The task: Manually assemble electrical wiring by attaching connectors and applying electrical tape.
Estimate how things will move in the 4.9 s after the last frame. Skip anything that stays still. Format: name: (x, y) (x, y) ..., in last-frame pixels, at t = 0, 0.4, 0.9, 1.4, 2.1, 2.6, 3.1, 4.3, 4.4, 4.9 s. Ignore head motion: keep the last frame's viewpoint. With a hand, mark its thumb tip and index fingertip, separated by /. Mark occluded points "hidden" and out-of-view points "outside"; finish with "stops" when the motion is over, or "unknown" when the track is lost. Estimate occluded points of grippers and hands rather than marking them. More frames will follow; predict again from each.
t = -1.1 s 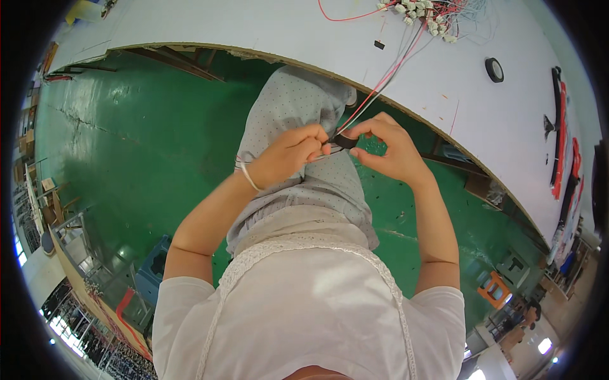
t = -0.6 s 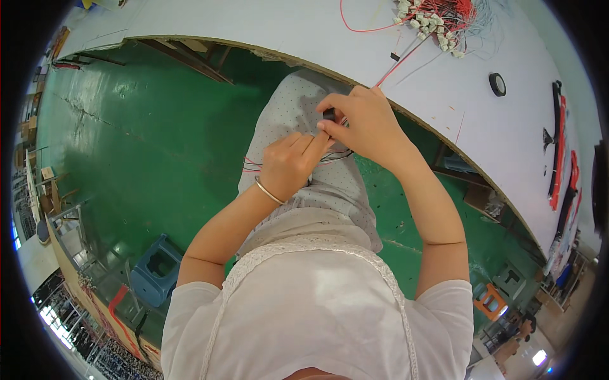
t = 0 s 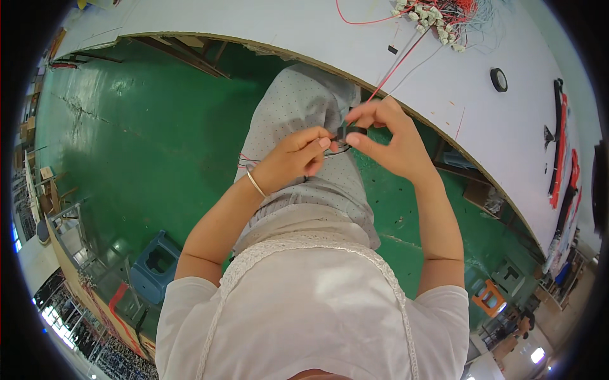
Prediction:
black tape roll with brown core: (355, 134) (347, 136) (315, 107) (353, 138) (352, 130) (335, 114) (360, 130) (332, 118) (364, 138) (355, 143)
red, black and grey wire harness with white connector: (338, 139) (342, 132) (316, 127) (345, 132) (335, 131) (341, 125) (338, 132) (325, 127) (339, 134) (348, 135)
left hand: (326, 141)/(333, 148) (333, 145)/(327, 150) (319, 135)/(318, 137) (336, 138)/(335, 147) (322, 131)/(332, 136) (332, 133)/(324, 137) (325, 132)/(334, 145) (322, 131)/(329, 137) (325, 134)/(335, 144) (340, 136)/(342, 140)
right hand: (354, 141)/(353, 124) (360, 149)/(356, 132) (320, 119)/(318, 102) (372, 148)/(365, 130) (363, 134)/(355, 114) (358, 121)/(355, 107) (367, 133)/(358, 109) (348, 115)/(342, 109) (367, 134)/(363, 123) (361, 144)/(361, 132)

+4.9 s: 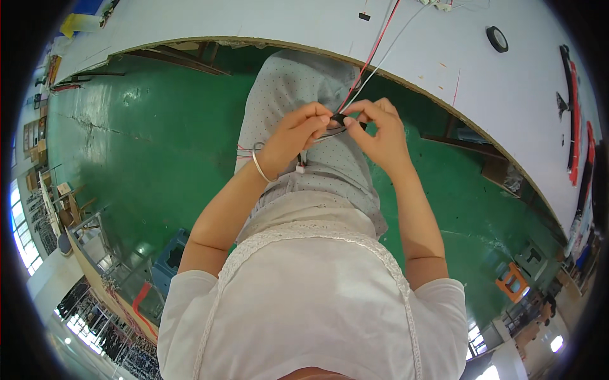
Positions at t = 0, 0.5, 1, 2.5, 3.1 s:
black tape roll with brown core: (344, 121) (355, 118) hidden (468, 42) (468, 42)
red, black and grey wire harness with white connector: (337, 114) (336, 109) (304, 85) (337, 103) (351, 70)
left hand: (328, 116)/(332, 119) (332, 114)/(330, 115) (297, 92)/(297, 102) (276, 16)/(284, 18) (360, 17)/outside
right hand: (352, 121)/(351, 109) (338, 115)/(344, 117) (470, 64)/(470, 52) (337, 108)/(333, 95) (346, 75)/(357, 86)

